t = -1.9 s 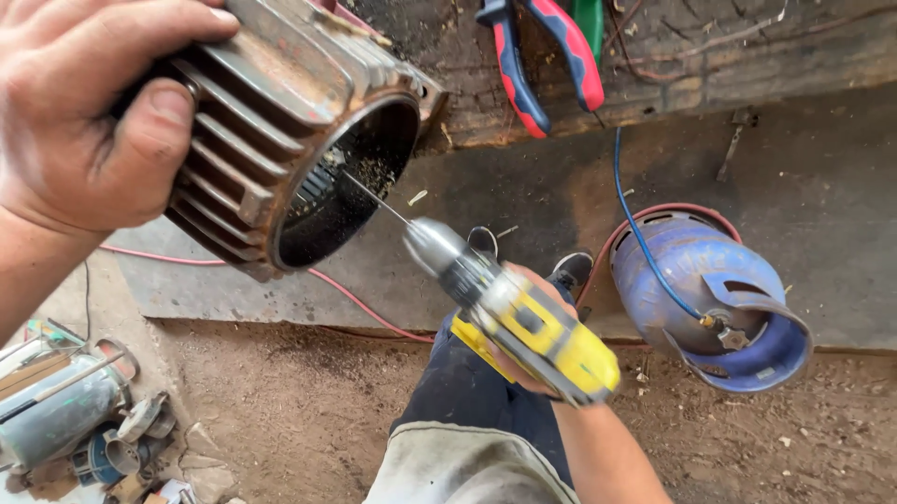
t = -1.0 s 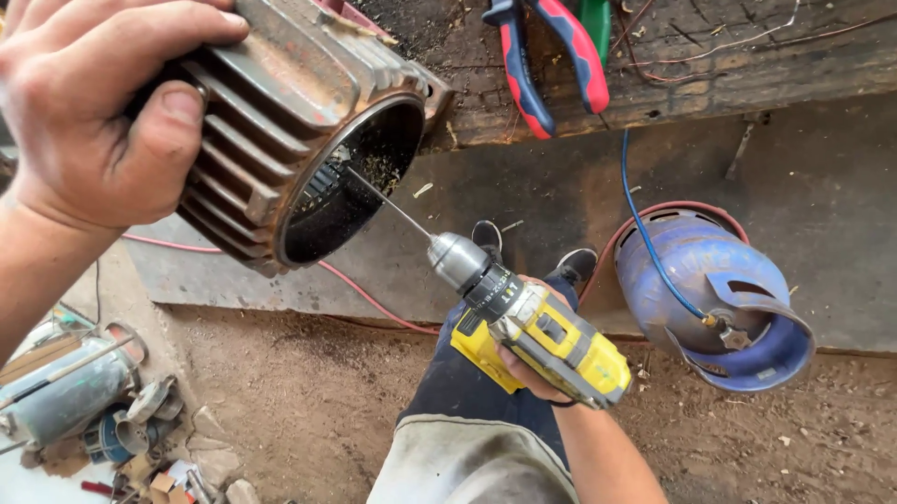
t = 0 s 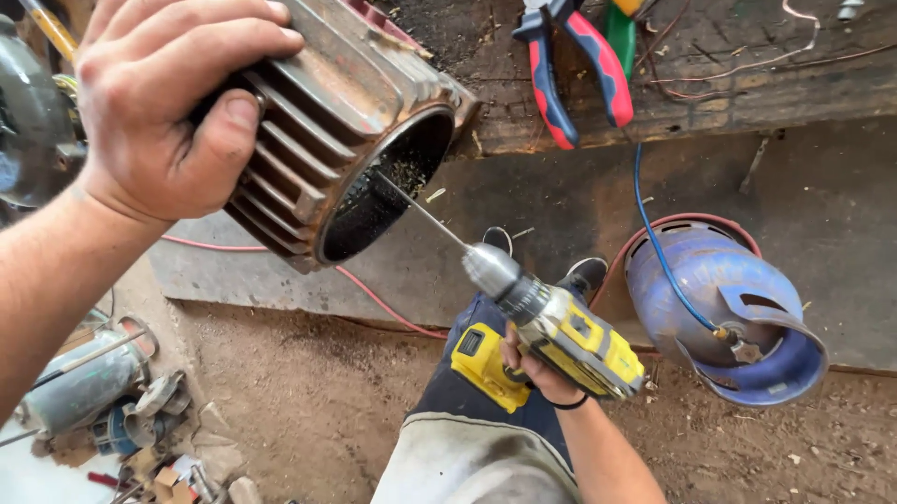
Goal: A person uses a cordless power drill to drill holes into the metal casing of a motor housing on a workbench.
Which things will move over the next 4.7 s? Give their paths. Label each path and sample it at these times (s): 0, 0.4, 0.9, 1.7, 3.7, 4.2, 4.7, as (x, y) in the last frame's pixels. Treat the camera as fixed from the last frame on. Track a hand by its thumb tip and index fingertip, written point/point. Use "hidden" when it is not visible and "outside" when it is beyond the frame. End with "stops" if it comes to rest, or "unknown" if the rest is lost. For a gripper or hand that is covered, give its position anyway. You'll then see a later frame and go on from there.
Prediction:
right hand: (524, 367)/(512, 342) (514, 353)/(523, 286) (532, 364)/(536, 294) (504, 342)/(510, 287) (577, 405)/(594, 322) (570, 400)/(585, 317) (550, 376)/(577, 304)

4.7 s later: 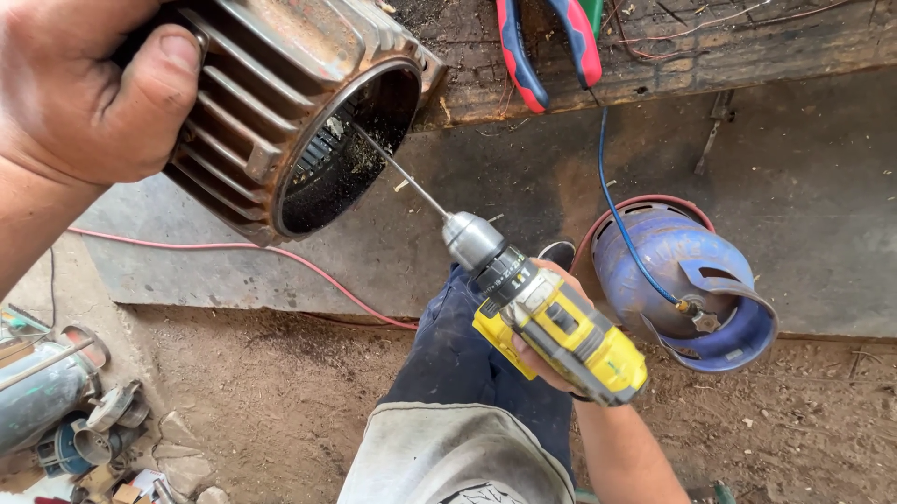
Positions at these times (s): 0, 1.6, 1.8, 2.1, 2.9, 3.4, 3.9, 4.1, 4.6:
left hand: (183, 36)/(173, 37) (194, 44)/(167, 59) (195, 39)/(188, 34) (194, 42)/outside (187, 33)/outside (195, 47)/outside (175, 35)/outside (182, 44)/outside (179, 20)/outside
right hand: (516, 340)/(541, 267) (522, 308)/(507, 276) (510, 297)/(496, 266) (526, 296)/(511, 269) (519, 299)/(505, 268) (516, 320)/(503, 286) (467, 294)/(456, 249) (462, 286)/(454, 236) (490, 255)/(483, 220)

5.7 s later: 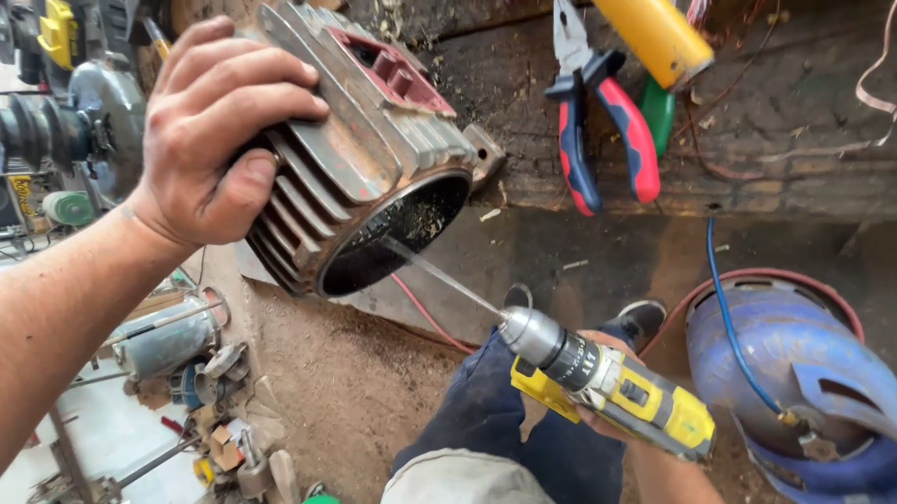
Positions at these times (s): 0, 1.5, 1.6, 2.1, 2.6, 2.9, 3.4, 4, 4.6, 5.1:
left hand: (264, 151)/(320, 110) (205, 222)/(179, 158) (276, 270)/(276, 227) (445, 297)/(472, 289) (439, 283)/(460, 276) (437, 285)/(457, 279) (456, 309)/(470, 302) (449, 319)/(464, 314) (453, 305)/(467, 299) (458, 298)/(470, 289)
right hand: (588, 396)/(566, 336) (519, 349)/(512, 375) (536, 350)/(523, 372) (580, 323)/(564, 326) (547, 329)/(548, 324) (586, 333)/(583, 326) (570, 355)/(571, 353) (628, 359)/(616, 351) (551, 359)/(550, 355) (563, 343)/(568, 339)

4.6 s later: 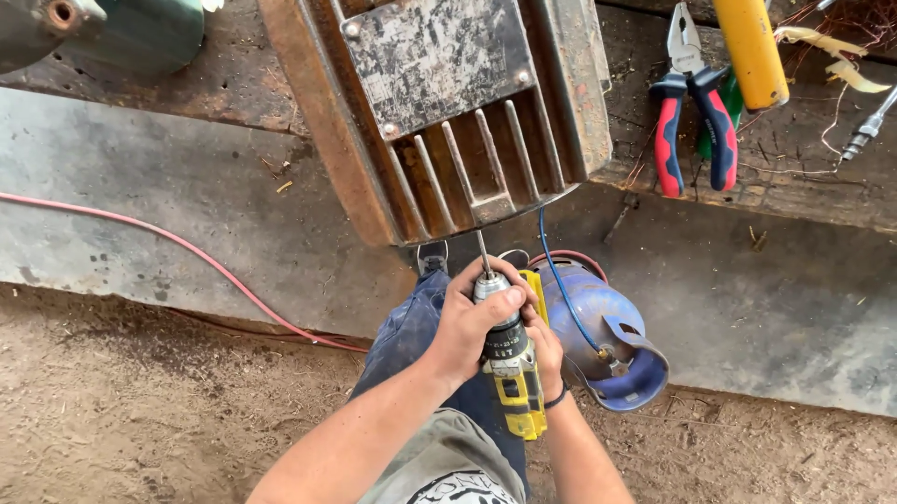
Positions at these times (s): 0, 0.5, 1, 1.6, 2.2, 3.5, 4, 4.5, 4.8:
left hand: (521, 289)/(519, 282) (528, 281)/(522, 272) (529, 276)/(522, 265) (531, 270)/(526, 261) (530, 287)/(521, 273) (541, 292)/(528, 270) (538, 278)/(526, 258) (538, 291)/(525, 269) (537, 282)/(523, 259)
right hand: (520, 336)/(513, 332) (522, 320)/(522, 317) (525, 313)/(522, 312) (528, 304)/(525, 301) (527, 317)/(526, 317) (530, 310)/(529, 304) (533, 302)/(528, 295) (530, 316)/(529, 311) (534, 303)/(530, 298)

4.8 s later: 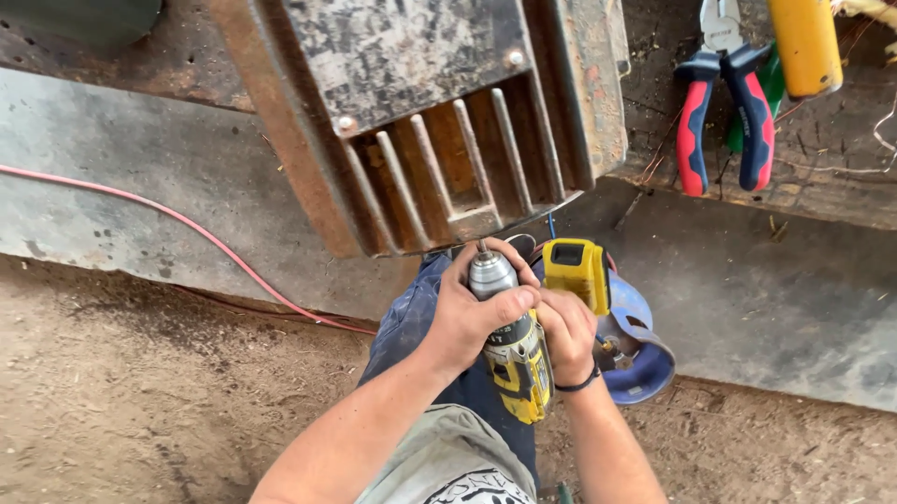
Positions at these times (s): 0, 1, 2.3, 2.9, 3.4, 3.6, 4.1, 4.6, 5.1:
left hand: (531, 290)/(518, 262) (528, 269)/(519, 248) (501, 257)/(517, 237) (489, 229)/(514, 221) (509, 234)/(532, 249) (529, 242)/(539, 258) (524, 265)/(537, 282) (519, 276)/(539, 296) (505, 239)/(515, 227)
right hand: (529, 309)/(526, 302) (549, 305)/(531, 288) (562, 297)/(539, 267) (562, 282)/(540, 255) (548, 277)/(526, 260) (537, 277)/(523, 268) (532, 296)/(531, 295) (534, 308)/(534, 320) (524, 287)/(512, 252)

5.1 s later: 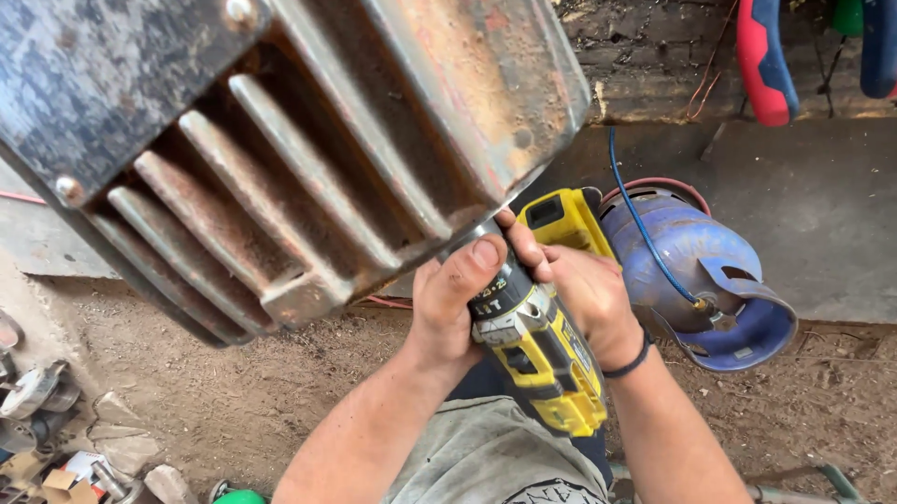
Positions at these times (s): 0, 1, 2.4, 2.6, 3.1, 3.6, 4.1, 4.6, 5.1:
right hand: (550, 283)/(534, 239) (587, 297)/(561, 269) (561, 285)/(538, 255) (567, 283)/(542, 252) (555, 296)/(553, 247) (566, 297)/(552, 288) (543, 268)/(524, 249) (559, 288)/(574, 315) (537, 279)/(518, 245)

